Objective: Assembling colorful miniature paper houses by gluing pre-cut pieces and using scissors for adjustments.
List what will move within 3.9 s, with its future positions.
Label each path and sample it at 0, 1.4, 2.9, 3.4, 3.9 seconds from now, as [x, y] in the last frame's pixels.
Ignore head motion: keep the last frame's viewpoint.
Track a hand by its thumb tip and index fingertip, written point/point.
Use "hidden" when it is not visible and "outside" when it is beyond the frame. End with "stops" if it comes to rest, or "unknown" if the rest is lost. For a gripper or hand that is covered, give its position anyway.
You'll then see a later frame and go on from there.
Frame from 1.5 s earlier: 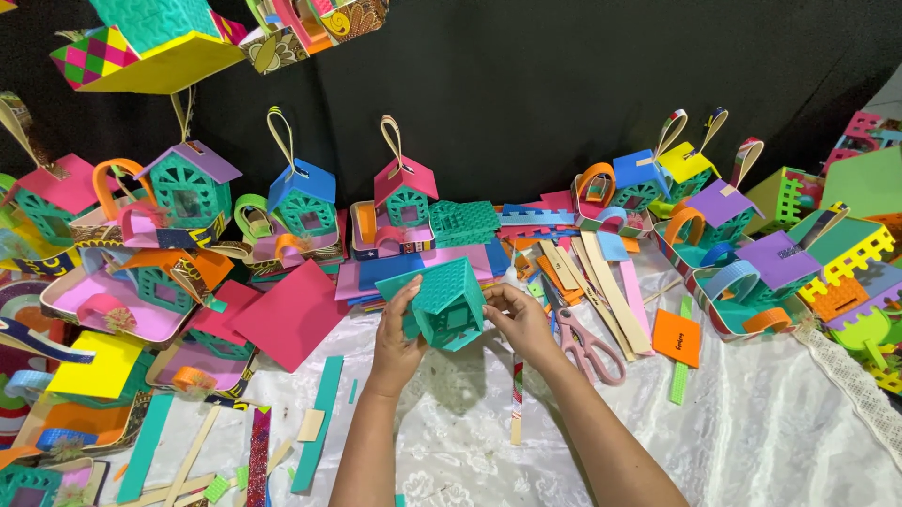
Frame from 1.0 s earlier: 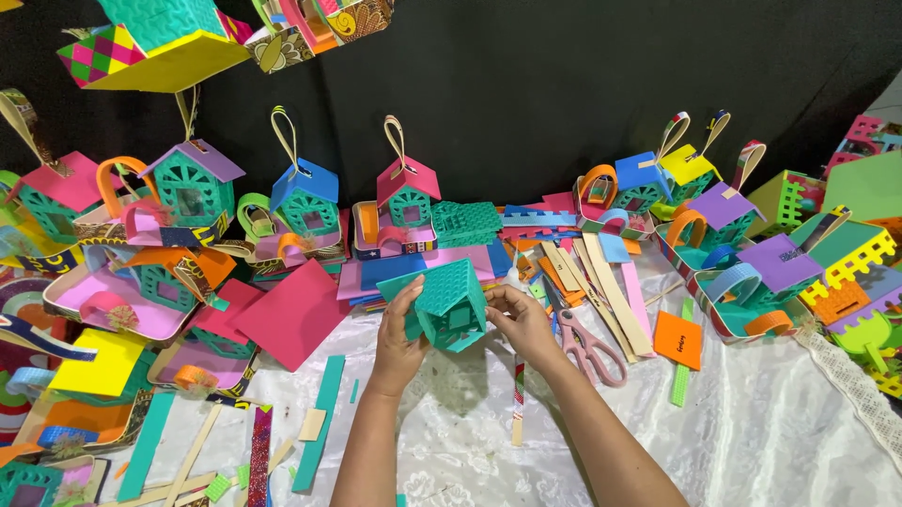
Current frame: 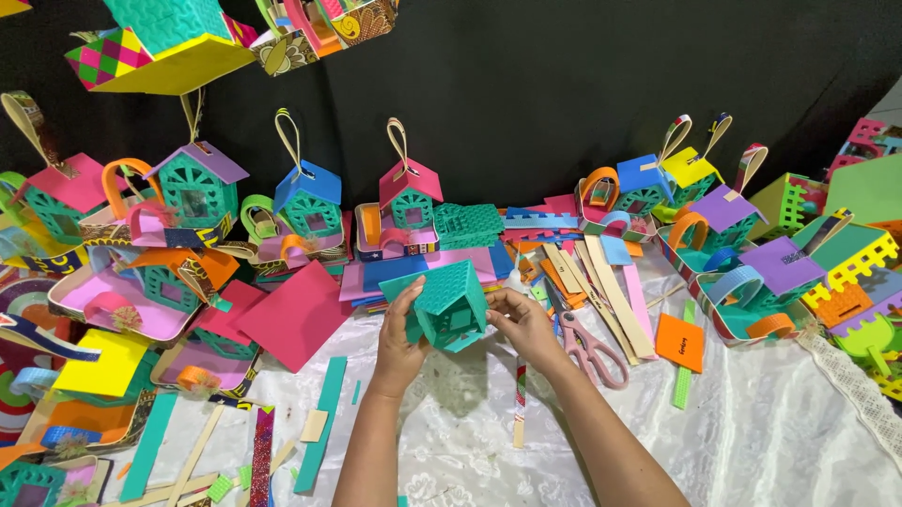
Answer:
left hand: [446, 326]/[423, 287] [437, 325]/[424, 290] [431, 332]/[434, 300] [436, 333]/[434, 301] [429, 335]/[432, 300]

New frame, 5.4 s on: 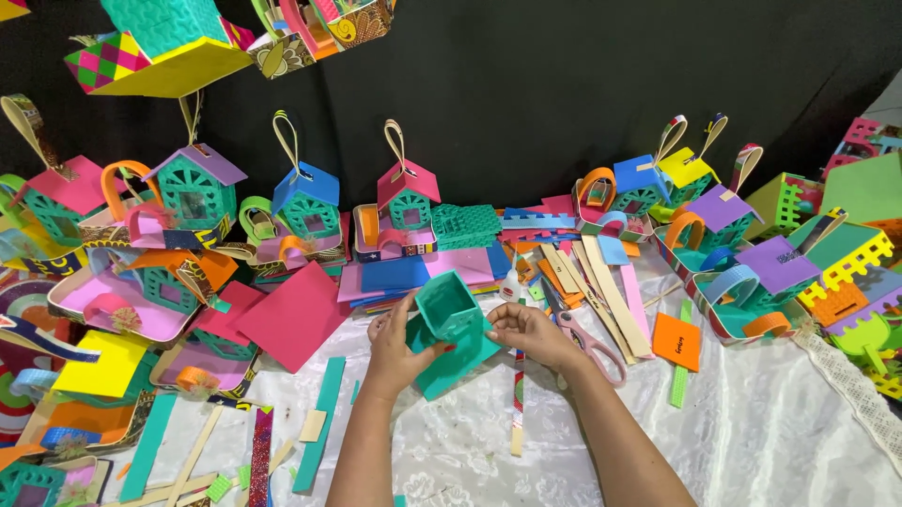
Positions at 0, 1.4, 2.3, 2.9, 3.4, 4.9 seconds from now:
left hand: [447, 345]/[417, 293] [450, 350]/[445, 299] [433, 344]/[424, 287] [428, 342]/[424, 297] [444, 353]/[421, 294] [425, 354]/[410, 305]
right hand: [486, 339]/[484, 324] [454, 337]/[462, 289] [484, 315]/[475, 288] [495, 308]/[482, 286] [485, 332]/[471, 323] [479, 330]/[481, 291]

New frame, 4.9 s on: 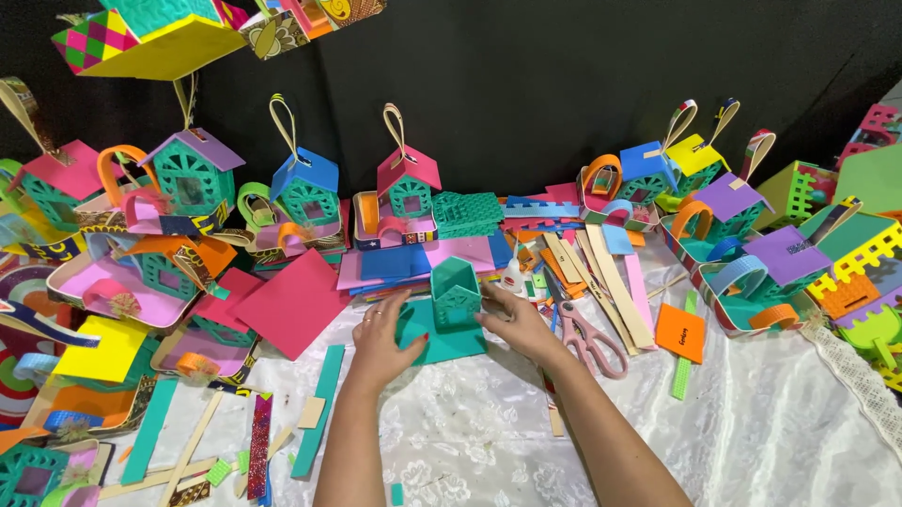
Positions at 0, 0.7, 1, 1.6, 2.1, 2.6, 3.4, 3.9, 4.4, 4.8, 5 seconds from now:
left hand: [424, 343]/[410, 294] [437, 317]/[437, 281] [440, 315]/[439, 285] [434, 319]/[414, 280] [436, 322]/[397, 269] [409, 300]/[365, 267] [417, 314]/[400, 284] [420, 316]/[405, 291] [411, 298]/[395, 272] [422, 319]/[412, 293] [422, 321]/[423, 287]
right hand: [478, 320]/[481, 280] [464, 316]/[463, 275] [469, 315]/[464, 276] [474, 315]/[467, 291] [482, 308]/[479, 306] [487, 314]/[485, 320] [460, 365]/[462, 293] [456, 345]/[464, 288] [511, 326]/[507, 265] [485, 309]/[484, 275] [479, 316]/[482, 271]

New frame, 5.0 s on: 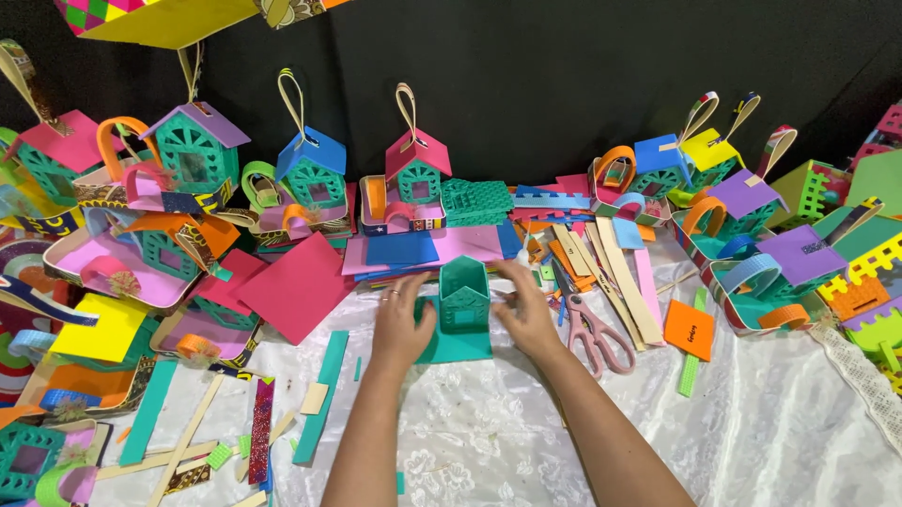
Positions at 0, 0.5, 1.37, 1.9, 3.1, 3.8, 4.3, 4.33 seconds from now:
teal miniature house on flat teal base: [461, 307] [461, 298] [462, 300] [458, 302] [459, 301] [454, 327] stops
blue foam square: [402, 249] [402, 249] [402, 249] [402, 249] [405, 255] [447, 270] [455, 277] [455, 277]
left hand: [427, 309]/[429, 274] [449, 321]/[434, 266] [426, 293]/[406, 262] [402, 268]/[374, 255] [426, 261]/[399, 247] [456, 301]/[442, 262] [459, 315]/[450, 270] [458, 315]/[448, 269]
right hand: [487, 305]/[490, 259] [473, 307]/[474, 266] [474, 301]/[475, 277] [475, 300]/[475, 278] [477, 298]/[475, 275] [476, 296]/[490, 253] [458, 302]/[471, 258] [459, 302]/[471, 260]

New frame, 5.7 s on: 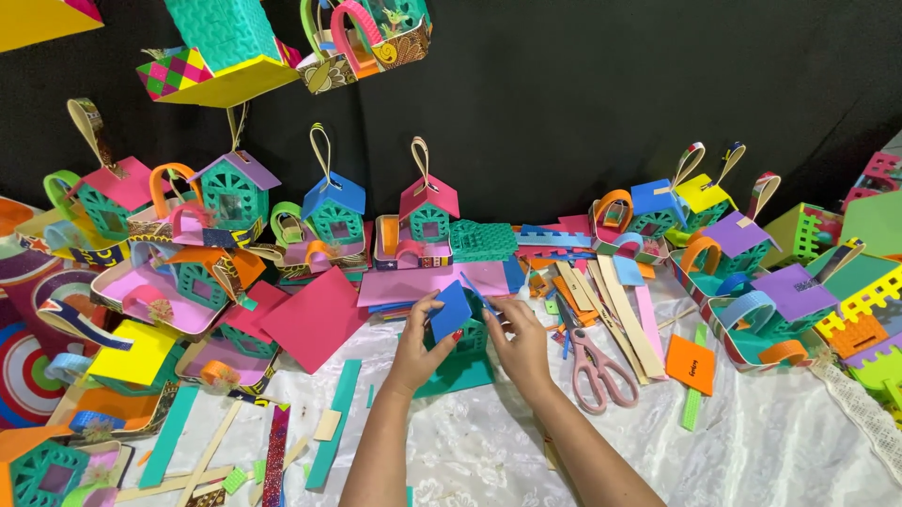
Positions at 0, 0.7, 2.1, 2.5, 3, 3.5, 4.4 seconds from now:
blue foam square: [476, 297] [473, 298] [465, 284] [458, 289] [462, 293] [455, 295] [454, 296]
blue foam square: [448, 311] [448, 309] [421, 287] [430, 298] [436, 292] hidden hidden
left hand: [459, 336]/[443, 304] [448, 326]/[440, 291] [439, 312]/[377, 281] [439, 310]/[439, 282] [450, 303]/[434, 265] [436, 297]/[418, 264] [428, 298]/[423, 278]
right hand: [485, 313]/[487, 298] [480, 319]/[481, 293] [479, 308]/[496, 275] [471, 315]/[491, 281] [485, 308]/[494, 278] [475, 315]/[481, 285] [476, 326]/[486, 293]

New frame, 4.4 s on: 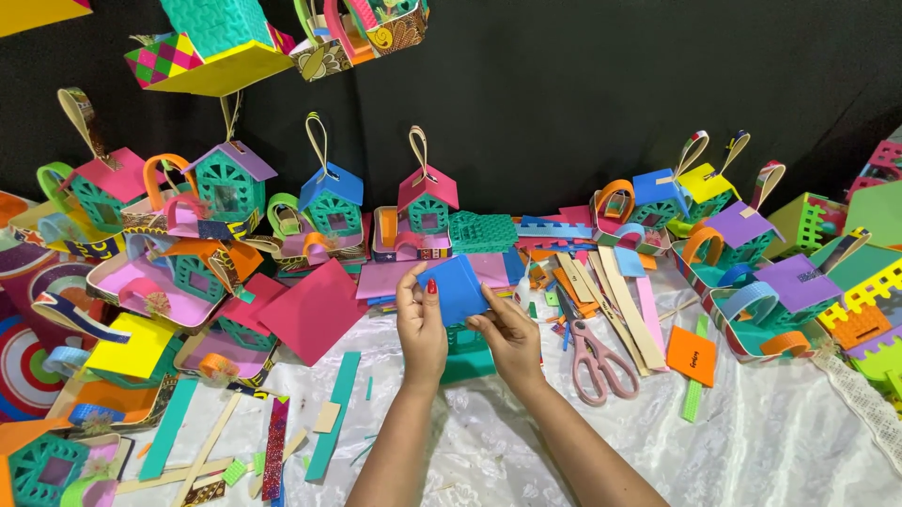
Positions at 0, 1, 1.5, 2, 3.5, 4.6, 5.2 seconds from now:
blue foam square: [454, 289] [460, 285] [456, 282] [450, 282] [423, 282] [440, 279] [460, 288]
pink-handled scissors: [595, 353] [595, 353] [595, 353] [595, 353] [527, 365] [519, 280] [522, 277]
left hand: [427, 291]/[422, 270] [448, 295]/[432, 260] [448, 294]/[419, 254] [439, 294]/[406, 261] [417, 293]/[392, 268] [436, 293]/[403, 259] [455, 301]/[430, 262]
right hand: [476, 319]/[486, 286] [484, 304]/[488, 279] [480, 308]/[483, 283] [518, 286]/[521, 274] [539, 388]/[535, 357] [488, 305]/[500, 288] [484, 306]/[501, 284]

